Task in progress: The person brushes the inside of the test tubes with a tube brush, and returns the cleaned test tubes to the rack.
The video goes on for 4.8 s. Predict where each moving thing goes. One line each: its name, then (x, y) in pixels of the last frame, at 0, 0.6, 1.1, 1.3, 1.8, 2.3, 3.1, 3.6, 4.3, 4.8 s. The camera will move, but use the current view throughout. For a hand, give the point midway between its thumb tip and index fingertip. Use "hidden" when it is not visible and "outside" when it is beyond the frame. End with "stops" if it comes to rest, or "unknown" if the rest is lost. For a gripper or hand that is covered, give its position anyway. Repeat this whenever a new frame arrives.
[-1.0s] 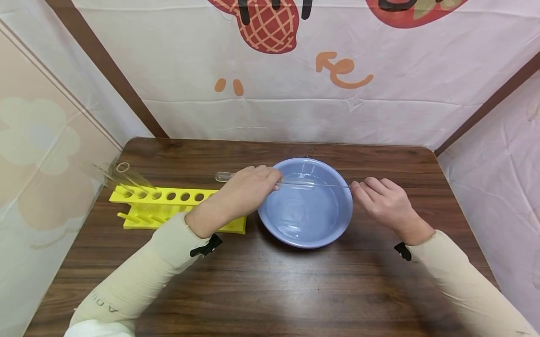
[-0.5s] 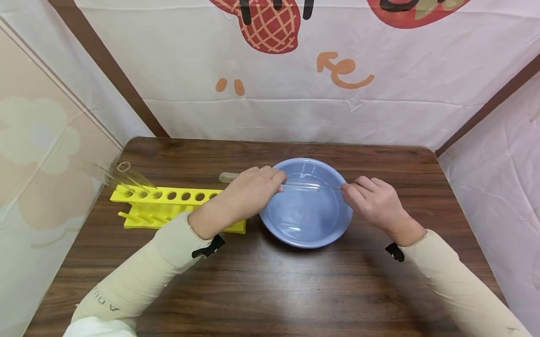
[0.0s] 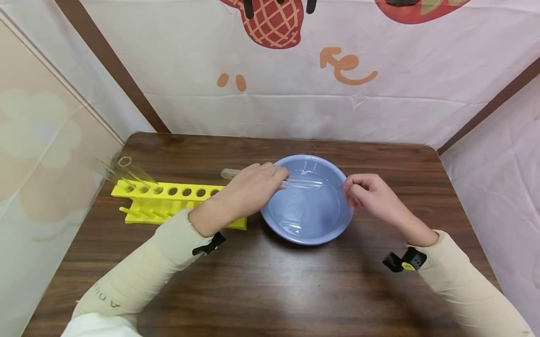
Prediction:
clear glass test tube: (272, 179) (270, 179) (270, 179) (270, 181) (263, 178) (260, 178) (255, 178) (253, 176) (247, 174) (246, 173)
wire-handled tube brush: (291, 181) (289, 182) (290, 182) (294, 184) (311, 183) (322, 185) (336, 187) (340, 186) (352, 186) (354, 190)
left hand: (274, 184) (274, 182) (274, 184) (273, 185) (267, 181) (265, 181) (260, 181) (257, 181) (251, 180) (248, 178)
right hand: (335, 192) (333, 205) (336, 198) (339, 197) (360, 196) (373, 196) (388, 197) (395, 198) (404, 200) (404, 207)

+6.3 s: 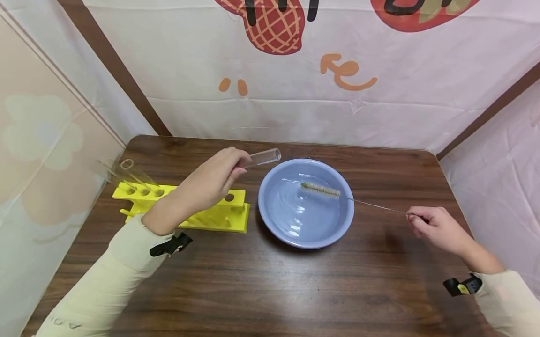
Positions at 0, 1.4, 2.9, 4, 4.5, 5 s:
clear glass test tube: (236, 165) (133, 176) (150, 180) (164, 184) stops
left hand: (237, 167) (131, 165) (143, 181) (137, 192) (133, 185) (134, 181)

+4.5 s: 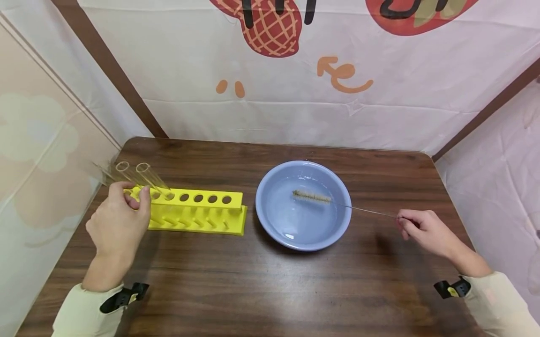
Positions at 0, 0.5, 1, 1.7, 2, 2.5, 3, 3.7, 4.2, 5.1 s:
clear glass test tube: (143, 184) (143, 184) (130, 183) (99, 177) (117, 191) (187, 191) (212, 192) (237, 182) (243, 186) (252, 188)
wire-handled tube brush: (354, 208) (352, 209) (351, 209) (352, 201) (354, 199) (358, 197) (359, 195) (360, 194) (359, 199) (351, 200)
left hand: (128, 188) (130, 183) (114, 176) (84, 176) (102, 181) (188, 187) (220, 185) (242, 178) (248, 184) (258, 188)
right hand: (389, 225) (388, 226) (388, 220) (391, 218) (393, 217) (397, 214) (398, 213) (405, 213) (405, 214) (393, 213)

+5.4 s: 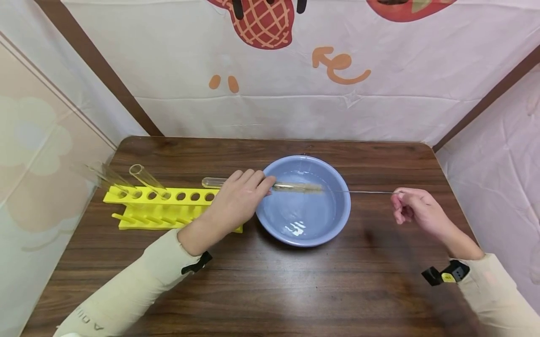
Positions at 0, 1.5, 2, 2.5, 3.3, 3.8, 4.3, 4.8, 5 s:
clear glass test tube: (252, 185) (282, 192) (276, 188) (270, 186) (265, 186) (261, 184) (255, 181) (251, 182) (250, 182)
wire-handled tube brush: (341, 192) (300, 195) (298, 192) (313, 193) (334, 194) (340, 193) (345, 191) (349, 189) (352, 189)
left hand: (261, 186) (284, 189) (281, 188) (275, 187) (270, 187) (266, 185) (261, 183) (256, 183) (255, 184)
right hand: (386, 202) (350, 207) (347, 207) (358, 204) (382, 204) (388, 203) (394, 199) (401, 197) (405, 195)

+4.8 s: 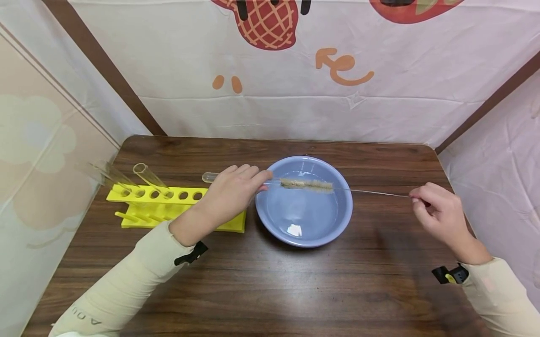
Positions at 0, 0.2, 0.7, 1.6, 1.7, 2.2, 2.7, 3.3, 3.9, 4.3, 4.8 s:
clear glass test tube: (253, 182) (253, 182) (252, 181) (248, 180) (247, 180) (250, 179) (253, 181) (261, 181) (278, 186) stops
wire-handled tube brush: (351, 190) (354, 190) (360, 191) (359, 192) (359, 192) (360, 189) (355, 189) (336, 187) (303, 189) (296, 188) (295, 185)
left hand: (259, 183) (258, 184) (258, 184) (254, 182) (254, 182) (257, 181) (259, 182) (268, 183) (283, 188) (285, 189) (283, 184)
right hand: (403, 198) (407, 197) (416, 196) (411, 197) (411, 197) (411, 196) (399, 199) (379, 198) (347, 197) (337, 202) (344, 200)

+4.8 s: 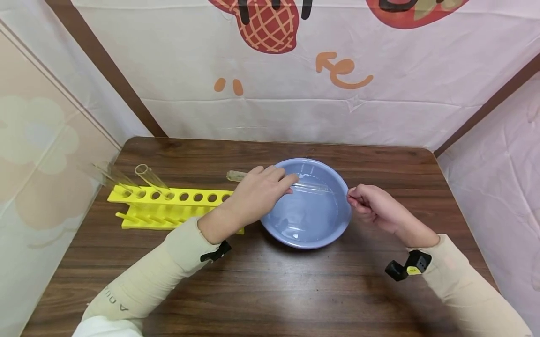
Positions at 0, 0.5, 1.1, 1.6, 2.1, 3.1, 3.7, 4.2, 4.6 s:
clear glass test tube: (278, 183) (276, 182) (275, 183) (269, 182) (266, 181) (258, 179) (260, 180) (257, 181) (253, 180)
wire-handled tube brush: (295, 186) (296, 185) (303, 186) (326, 188) (340, 192) (339, 191) (347, 193) (355, 196) (360, 191)
left hand: (284, 185) (282, 184) (281, 185) (275, 183) (273, 185) (265, 180) (267, 183) (263, 184) (260, 183)
right hand: (344, 201) (341, 199) (350, 196) (372, 197) (398, 205) (386, 208) (394, 206) (401, 209) (407, 200)

